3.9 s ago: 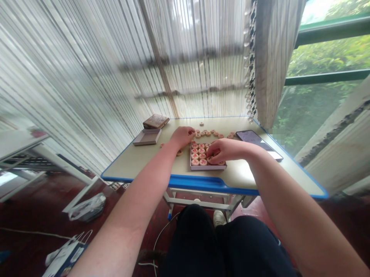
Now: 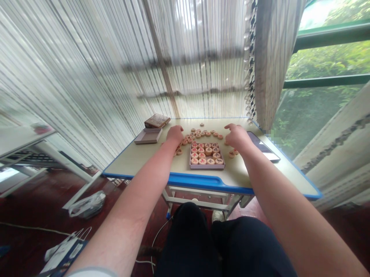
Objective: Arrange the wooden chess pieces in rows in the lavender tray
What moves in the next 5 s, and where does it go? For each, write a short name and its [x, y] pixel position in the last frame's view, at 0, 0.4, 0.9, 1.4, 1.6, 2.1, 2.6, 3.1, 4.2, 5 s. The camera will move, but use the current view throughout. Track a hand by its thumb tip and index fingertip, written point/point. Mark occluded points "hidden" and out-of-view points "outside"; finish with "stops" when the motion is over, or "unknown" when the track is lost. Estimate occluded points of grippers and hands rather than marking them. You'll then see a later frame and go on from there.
round wooden chess piece: hidden [192, 127] [205, 133] [204, 136] [203, 136] [204, 136] [209, 145] [210, 154] stops
left hand: [180, 134]/[183, 131] [195, 130]/[192, 124] [205, 135]/[207, 127] [198, 135]/[198, 136] [201, 140]/[201, 140] [202, 139]/[203, 138] stops
right hand: [226, 136]/[226, 128] [218, 133]/[216, 129] [206, 137]/[203, 132] [206, 137]/[206, 134] [204, 138]/[204, 135] [205, 140]/[204, 133] [209, 148]/[209, 143] [211, 158]/[212, 155] [211, 156]/[209, 157] [213, 156]/[208, 156]

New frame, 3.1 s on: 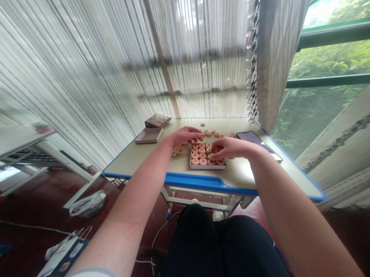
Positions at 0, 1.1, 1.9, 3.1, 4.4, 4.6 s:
left hand: [204, 136]/[204, 137] [205, 137]/[205, 139] [203, 137]/[204, 138] [161, 146]/[162, 141] [167, 151]/[164, 146] [167, 152]/[162, 142]

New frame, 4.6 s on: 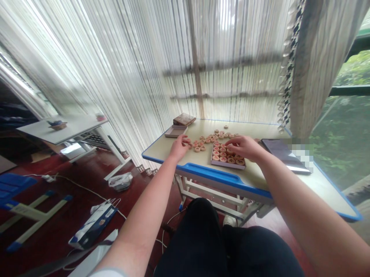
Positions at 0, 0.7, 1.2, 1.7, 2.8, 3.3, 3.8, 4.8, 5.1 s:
round wooden chess piece: [190, 145] [207, 139] [228, 135] [233, 140] [233, 154] stops
left hand: [191, 146]/[188, 137] [207, 140]/[203, 135] [227, 136]/[226, 132] [215, 134]/[216, 131] [213, 135]/[216, 133] [220, 141]/[222, 141] stops
right hand: [229, 146]/[226, 146] [229, 143]/[225, 136] [230, 140]/[229, 136] [232, 144]/[233, 140] [233, 156]/[234, 155] [235, 146]/[233, 145] [232, 144]/[231, 144] [238, 140]/[235, 139] [240, 139]/[236, 137]

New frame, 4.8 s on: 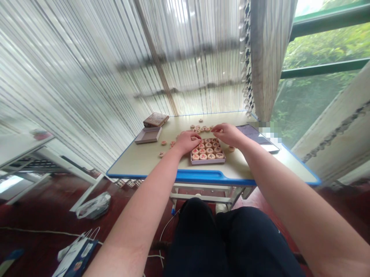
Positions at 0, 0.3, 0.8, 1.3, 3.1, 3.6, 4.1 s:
left hand: [200, 140]/[201, 140] [199, 139]/[199, 138] [193, 138]/[194, 136] [192, 137]/[195, 136] [132, 130]/[130, 131] [128, 121]/[128, 127] [145, 116]/[149, 119]

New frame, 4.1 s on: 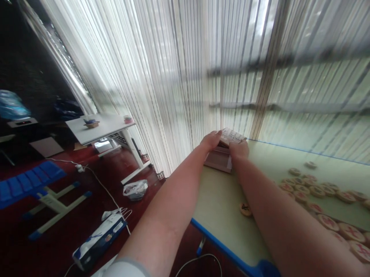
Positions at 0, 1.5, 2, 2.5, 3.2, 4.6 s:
printed chess box lid: [230, 138] [230, 125] [236, 105] [255, 73] outside outside
left hand: [221, 130]/[220, 135] [216, 127]/[217, 125] unknown

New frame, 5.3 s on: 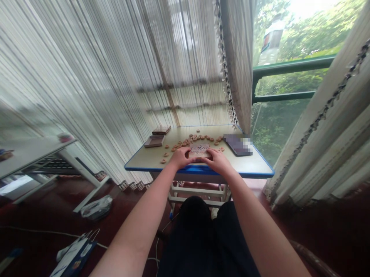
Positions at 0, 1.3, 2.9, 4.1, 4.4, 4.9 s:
printed chess box lid: [199, 152] [209, 144] [225, 128] stops
left hand: [197, 157]/[192, 149] [199, 145]/[200, 142] [225, 130]/[221, 132] [195, 126]/[192, 127] [186, 144]/[179, 140] [189, 139]/[187, 138]
right hand: [204, 157]/[206, 149] [220, 148]/[230, 137] [229, 128]/[229, 129] unknown

